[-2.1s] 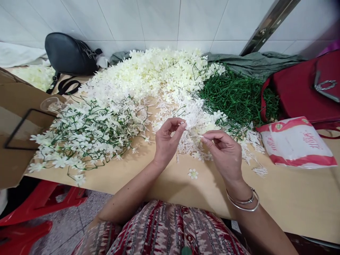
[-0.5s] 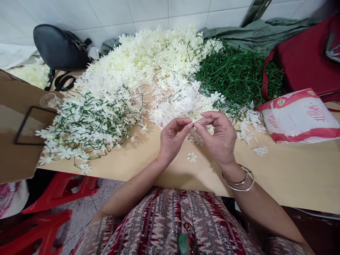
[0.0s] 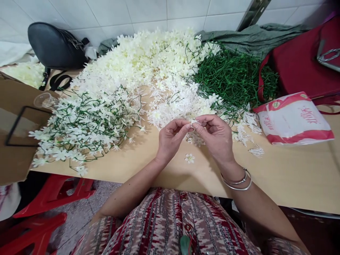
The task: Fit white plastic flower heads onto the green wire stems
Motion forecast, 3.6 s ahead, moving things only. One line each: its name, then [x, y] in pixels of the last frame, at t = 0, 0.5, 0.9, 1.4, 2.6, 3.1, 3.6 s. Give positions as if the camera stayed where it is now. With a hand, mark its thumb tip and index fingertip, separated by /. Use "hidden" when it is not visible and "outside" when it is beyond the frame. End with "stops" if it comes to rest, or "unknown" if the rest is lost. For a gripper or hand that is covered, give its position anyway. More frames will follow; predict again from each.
small white flower head: [193, 123] [192, 124] [194, 122] [192, 127] [196, 122] [204, 120] [202, 119]
left hand: [193, 125]/[190, 126] [195, 126]/[188, 131] [190, 126]/[188, 124] [192, 129]/[191, 130] [172, 96]/[174, 97] [187, 113]/[184, 114] [189, 120]/[190, 117]
right hand: [194, 125]/[195, 121] [192, 126]/[192, 119] [193, 125]/[196, 120] [189, 131]/[189, 122] [195, 124]/[198, 126] [202, 119]/[206, 120] [201, 120]/[203, 120]

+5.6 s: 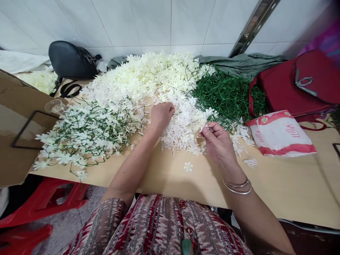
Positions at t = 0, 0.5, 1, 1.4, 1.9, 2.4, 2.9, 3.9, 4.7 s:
small white flower head: [202, 129] [204, 128] [203, 130] [198, 132] [195, 133] [192, 134] [192, 134] [193, 135] [190, 151]
green wire stem with blossom: hidden [181, 96] [190, 132] [190, 134] [190, 137] [189, 138] [189, 139] [190, 141] [179, 163]
left hand: [173, 110]/[176, 112] [178, 100]/[179, 100] [193, 130]/[191, 129] [192, 134]/[193, 133] [191, 135]/[192, 136] [192, 135]/[190, 139] [192, 136]/[190, 138] [192, 136]/[190, 139] [184, 154]/[186, 156]
right hand: [201, 129]/[204, 128] [202, 129]/[205, 129] [203, 130]/[205, 130] [196, 133]/[199, 133] [194, 134]/[196, 135] [190, 135]/[194, 137] [189, 135]/[193, 137] [190, 136]/[196, 137] [195, 151]/[195, 151]

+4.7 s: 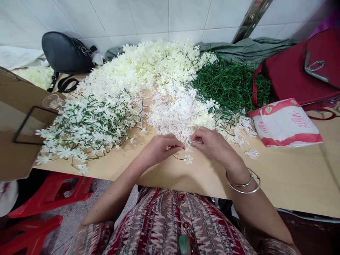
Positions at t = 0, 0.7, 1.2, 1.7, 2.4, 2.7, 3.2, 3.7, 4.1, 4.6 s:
small white flower head: [189, 144] [190, 127] [179, 126] [172, 122] [176, 122] [177, 122] [179, 122] [181, 124] [183, 126] [185, 123]
green wire stem with blossom: [178, 155] [171, 155] stops
left hand: [182, 146]/[185, 148] [189, 129]/[189, 130] [179, 124]/[174, 130] [174, 123]/[173, 124] [178, 123]/[176, 124] [179, 124]/[177, 125] [178, 123]/[177, 124] [180, 124]/[178, 127] [183, 128]/[184, 125] [181, 129]/[182, 126]
right hand: [194, 143]/[194, 144] [192, 128]/[192, 131] [192, 120]/[191, 119] [192, 120]/[194, 123] [197, 119]/[197, 120] [199, 119]/[200, 119] [190, 124]/[189, 125] [186, 127]/[188, 132] [186, 127]/[187, 132] [186, 128]/[188, 119]

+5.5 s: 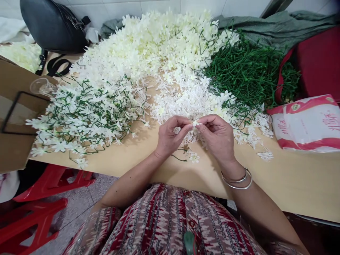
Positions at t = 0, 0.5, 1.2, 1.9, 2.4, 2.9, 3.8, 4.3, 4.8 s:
small white flower head: [195, 123] [196, 124] [217, 114] [211, 118] [199, 127] [197, 129] [193, 128] stops
green wire stem with blossom: [179, 154] [179, 154] [184, 154] [195, 125] [193, 129] [190, 135] [188, 136] [188, 135] [191, 132]
left hand: [194, 126]/[189, 126] [195, 130]/[187, 128] [185, 161]/[182, 159] [195, 126]/[193, 123] [194, 127]/[192, 127] [195, 130]/[190, 133] [194, 129]/[188, 132] [193, 127]/[188, 129] [195, 129]/[191, 129]
right hand: [195, 125]/[198, 125] [197, 124]/[200, 125] [214, 116]/[217, 117] [210, 119]/[211, 120] [197, 128]/[199, 128] [196, 130]/[197, 131] [191, 127]/[193, 130] [194, 124]/[194, 124] [193, 127]/[196, 126]

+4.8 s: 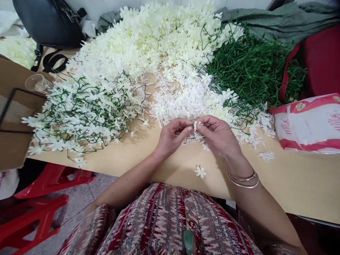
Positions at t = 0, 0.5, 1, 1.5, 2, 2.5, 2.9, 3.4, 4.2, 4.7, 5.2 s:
white flower with yellowish center: [200, 171] [200, 171] [200, 171] [199, 174] [196, 134] [201, 122] [200, 122] [198, 126] hidden hidden hidden
bare green wire stem: hidden hidden hidden hidden hidden hidden hidden hidden hidden [231, 97] [195, 114]
left hand: [195, 129]/[191, 128] [194, 129]/[190, 131] [190, 124]/[188, 126] [90, 110]/[59, 100] [194, 133]/[202, 122] [199, 123]/[198, 118] [200, 124]/[193, 127] [203, 128]/[193, 131] [195, 127]/[198, 127] [191, 127]/[193, 126] [191, 122]/[190, 116]
right hand: [193, 126]/[196, 126] [191, 128]/[195, 129] [197, 122]/[198, 119] [202, 178]/[194, 176] [201, 137]/[198, 141] [201, 123]/[200, 124] [203, 122]/[203, 123] [201, 128]/[200, 127] [223, 113]/[220, 112] [237, 94]/[230, 96] [193, 137]/[182, 134]

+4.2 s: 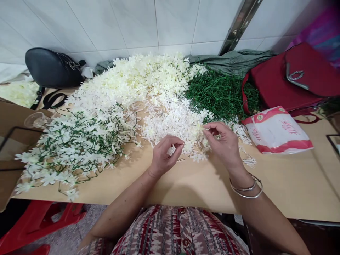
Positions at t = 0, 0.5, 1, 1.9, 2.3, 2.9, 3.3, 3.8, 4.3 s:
bare green wire stem: hidden [208, 117] [181, 134] [182, 136] [187, 143] [182, 140] [179, 143] [180, 140] [182, 141]
white plastic flower stamen piece: hidden hidden hidden [190, 132] [198, 130] [194, 138] [187, 144] [189, 139] [190, 142]
left hand: [182, 145]/[185, 145] [180, 145]/[182, 144] [179, 142]/[178, 136] [179, 141]/[182, 136] [185, 144]/[181, 143] [183, 141]/[183, 140] [186, 144]/[183, 142] stops
right hand: [205, 131]/[203, 130] [212, 115]/[207, 116] [183, 154]/[173, 153] [192, 134]/[195, 133] [198, 134]/[199, 134] [193, 137]/[196, 136] [187, 145]/[193, 142] [191, 140]/[192, 137] [189, 143]/[194, 139]

